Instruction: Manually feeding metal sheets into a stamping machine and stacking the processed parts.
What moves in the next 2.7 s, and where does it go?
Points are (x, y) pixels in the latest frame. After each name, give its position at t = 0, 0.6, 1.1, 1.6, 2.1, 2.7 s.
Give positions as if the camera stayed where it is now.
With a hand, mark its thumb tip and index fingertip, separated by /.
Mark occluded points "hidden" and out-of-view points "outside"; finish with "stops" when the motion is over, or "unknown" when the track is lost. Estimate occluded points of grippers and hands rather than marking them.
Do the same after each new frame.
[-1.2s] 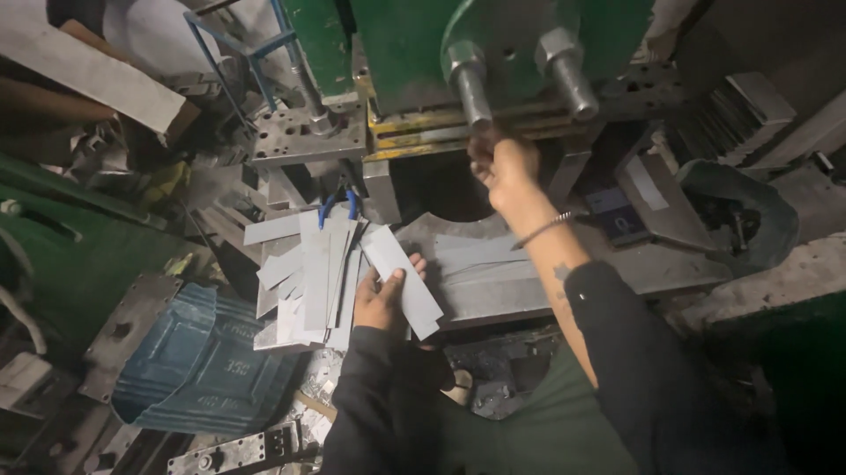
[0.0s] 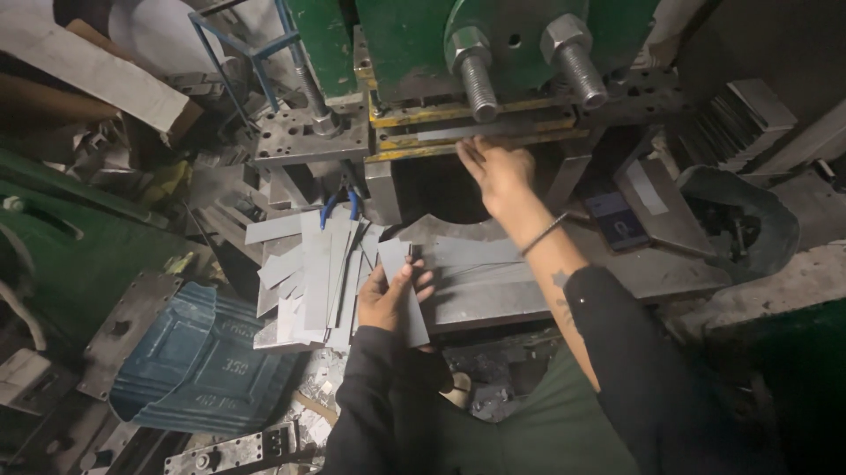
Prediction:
small stack of grey metal strips: (404, 293) (404, 288) (409, 287) (399, 292) (401, 281) (400, 276)
grey metal strip: (456, 133) (454, 132) (469, 192) (484, 253) hidden hidden
grey metal strip: (403, 293) (402, 293) (406, 288) (412, 285) (455, 213) (448, 133)
left hand: (408, 266)/(406, 259) (394, 262)/(401, 256) (395, 270)/(392, 256) (405, 266)/(395, 254) (390, 263)/(396, 254) (386, 262)/(395, 254)
right hand: (481, 140)/(481, 139) (491, 135)/(498, 137) (493, 136)/(499, 135) (483, 261)/(486, 267) (446, 223)/(450, 224) (477, 133)/(476, 136)

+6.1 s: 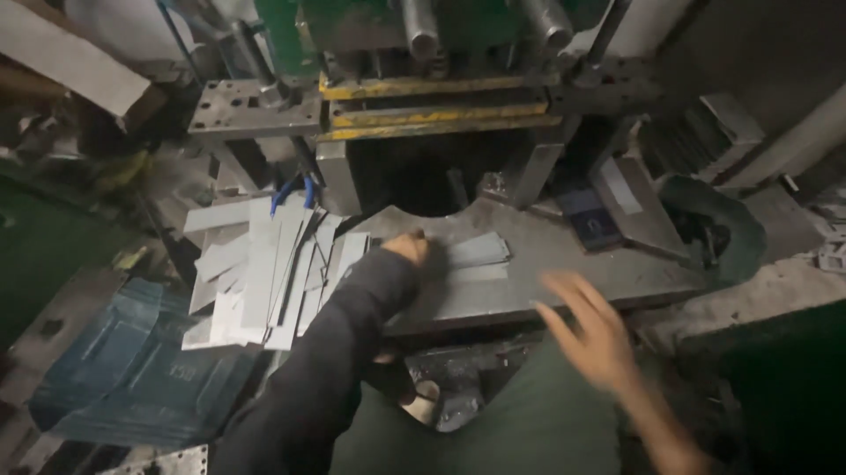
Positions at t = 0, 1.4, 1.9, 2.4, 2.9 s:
small stack of grey metal strips: (349, 264) (349, 264) (349, 264) (349, 264) (328, 298)
bunch of stamped metal strips: (463, 255) (457, 276) (448, 275) (454, 275) (438, 289)
left hand: (427, 253)/(430, 248) (419, 269)/(420, 263) (406, 296)/(384, 265) (407, 288)/(390, 267) (357, 315)/(327, 288)
right hand: (551, 293)/(553, 266) (496, 287)/(488, 263) (501, 279)/(509, 244) (511, 284)/(516, 235) (459, 285)/(460, 248)

